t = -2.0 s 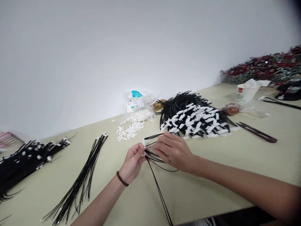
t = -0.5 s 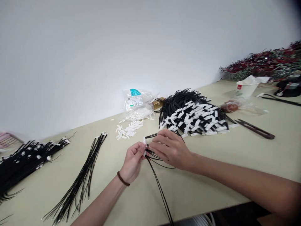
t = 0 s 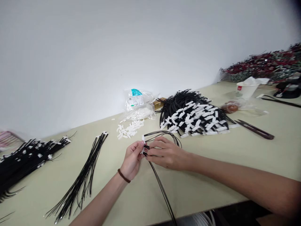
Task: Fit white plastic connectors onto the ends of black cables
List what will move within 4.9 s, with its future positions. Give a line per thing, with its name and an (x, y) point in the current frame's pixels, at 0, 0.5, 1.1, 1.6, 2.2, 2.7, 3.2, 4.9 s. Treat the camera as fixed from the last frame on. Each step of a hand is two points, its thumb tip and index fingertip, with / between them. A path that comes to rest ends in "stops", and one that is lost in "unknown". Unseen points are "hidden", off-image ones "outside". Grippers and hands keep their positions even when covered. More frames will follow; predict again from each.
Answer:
black cable harness with white connectors: (162, 138) (159, 147) (152, 148) (154, 149) (155, 153) (159, 132) (160, 133) (160, 143)
left hand: (145, 142)/(147, 145) (142, 139)/(143, 142) (142, 140)/(143, 144) (144, 141)/(145, 146) (147, 143)/(148, 147) (140, 139)/(141, 143) (141, 140)/(143, 143) (140, 139)/(140, 143)
right hand: (151, 157)/(148, 158) (163, 124)/(160, 130) (155, 141)/(155, 145) (156, 143)/(156, 148) (156, 144)/(157, 150) (151, 157)/(150, 159) (150, 156)/(148, 157) (178, 108)/(173, 108)

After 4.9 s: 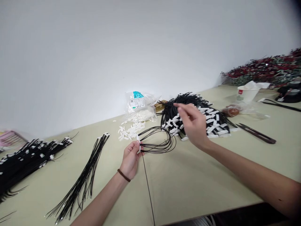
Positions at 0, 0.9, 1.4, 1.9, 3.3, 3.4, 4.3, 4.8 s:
black cable harness with white connectors: (161, 146) (157, 153) (157, 154) (158, 157) (159, 159) stops
left hand: (141, 141)/(141, 145) (143, 143)/(145, 148) (145, 143)/(145, 148) (146, 145)/(147, 149) (147, 146)/(147, 151) stops
right hand: (179, 111)/(173, 111) (157, 144)/(157, 148) (157, 144)/(159, 149) (156, 147)/(160, 151) (156, 148)/(161, 153) stops

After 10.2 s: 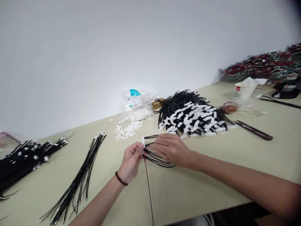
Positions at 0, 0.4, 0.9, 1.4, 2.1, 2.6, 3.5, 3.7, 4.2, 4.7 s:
black cable harness with white connectors: (157, 160) (158, 161) (150, 143) (160, 136) (157, 145) (151, 148) (152, 150) (153, 152) (154, 152) (159, 148)
left hand: (145, 145)/(145, 150) (146, 145)/(146, 151) (138, 141)/(140, 144) (139, 142)/(141, 145) (139, 141)/(140, 145) (140, 142)/(142, 146) (142, 143)/(142, 148) (142, 144)/(143, 149) (144, 145)/(146, 149) (138, 143)/(138, 141)
right hand: (153, 147)/(156, 152) (153, 148)/(155, 153) (154, 148)/(149, 149) (149, 161)/(145, 164) (163, 123)/(162, 124) (155, 142)/(157, 146) (155, 143)/(156, 148) (154, 143)/(156, 148) (153, 145)/(150, 143) (161, 122)/(164, 128)

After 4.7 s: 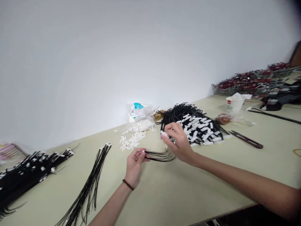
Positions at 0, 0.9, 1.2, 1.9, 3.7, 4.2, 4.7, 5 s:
black cable harness with white connectors: (164, 156) (160, 68) (178, 113) hidden hidden hidden hidden hidden
bundle of black cables with white ends: (90, 185) (90, 185) (89, 175) (82, 190) (95, 186) (90, 187) (86, 187) (88, 184)
black cable harness with white connectors: hidden hidden hidden hidden (244, 65) (174, 182) (167, 184) (166, 182)
left hand: (145, 151)/(144, 151) (134, 147)/(132, 144) (107, 151)/(105, 149) (98, 157)/(100, 156) (136, 154)/(137, 156) (108, 158)/(110, 157) (104, 161)/(107, 158) (115, 153)/(119, 150)
right hand: (165, 132)/(168, 138) (166, 58)/(168, 69) (182, 121)/(186, 120) (151, 155)/(155, 158) (235, 65)/(207, 82) (149, 134)/(151, 139) (139, 147)/(140, 146) (140, 145)/(142, 145)

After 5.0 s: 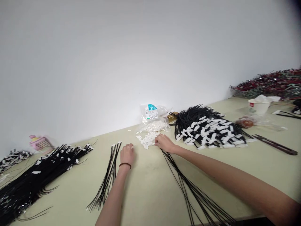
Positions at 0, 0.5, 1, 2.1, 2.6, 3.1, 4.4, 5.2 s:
black cable harness with white connectors: (182, 181) (186, 184) (190, 187) (192, 192) (193, 192) (192, 192) (187, 184) (189, 186)
small white plastic connector: hidden (170, 145) (172, 146) (171, 150) (171, 151) (169, 146) (163, 142) (164, 143)
left hand: (132, 149)/(135, 147) (163, 146)/(165, 143) (170, 152)/(172, 152) (170, 151)/(171, 156) (171, 150)/(172, 156) (169, 148)/(169, 153) (165, 144)/(165, 149) (166, 145)/(166, 150)
right hand: (156, 143)/(157, 144) (173, 148)/(169, 143) (174, 148)/(167, 145) (171, 146)/(175, 150) (170, 146)/(174, 151) (174, 153)/(169, 154) (202, 112)/(199, 115) (176, 147)/(178, 150)

